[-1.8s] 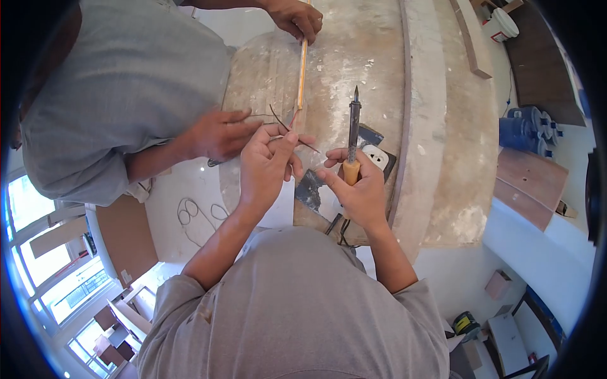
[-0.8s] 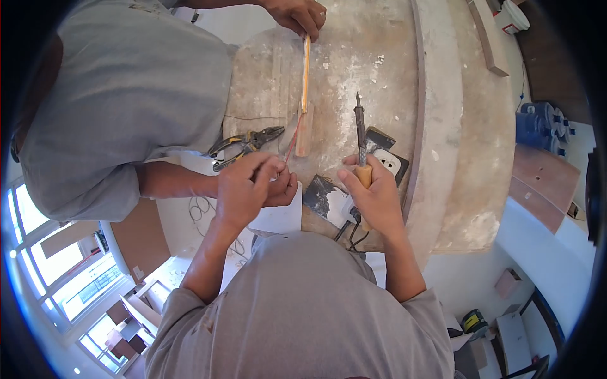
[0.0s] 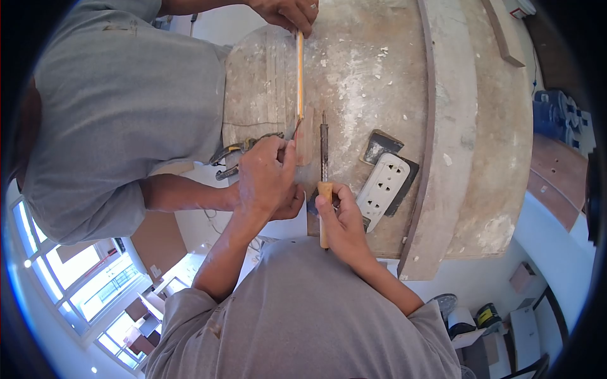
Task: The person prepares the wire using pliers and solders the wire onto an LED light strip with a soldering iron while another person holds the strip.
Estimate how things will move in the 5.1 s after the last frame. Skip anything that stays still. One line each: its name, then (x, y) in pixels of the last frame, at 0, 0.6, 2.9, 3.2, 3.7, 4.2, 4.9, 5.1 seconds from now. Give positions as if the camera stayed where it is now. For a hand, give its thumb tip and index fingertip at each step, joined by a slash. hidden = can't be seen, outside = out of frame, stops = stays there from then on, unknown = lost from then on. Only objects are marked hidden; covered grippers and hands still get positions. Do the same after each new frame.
soldering iron with wooden handle: (324, 180) (448, 206) hidden outside (533, 266) (475, 218) (343, 179) (340, 175)
white power strip: (382, 190) (382, 190) hidden (477, 92) (456, 106) (449, 95) stops
short piece of solder wire: (294, 135) (318, 170) hidden hidden hidden hidden (297, 136) (297, 134)
left hand: (291, 147)/(286, 151) (306, 186)/(308, 182) unknown
right hand: (320, 197)/(322, 186) (440, 231)/(435, 198) unknown

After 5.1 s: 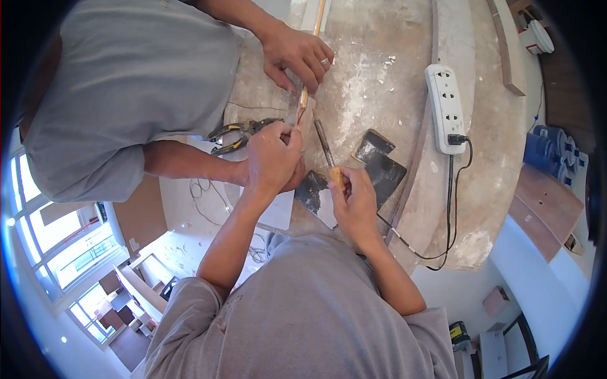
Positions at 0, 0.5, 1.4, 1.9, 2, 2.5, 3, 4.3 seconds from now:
right hand: (333, 184)/(339, 171) (333, 181)/(338, 168) (333, 180)/(338, 169) (330, 178)/(334, 167) (330, 178)/(334, 166) (326, 177)/(332, 167) (325, 178)/(330, 167) (321, 180)/(330, 168)

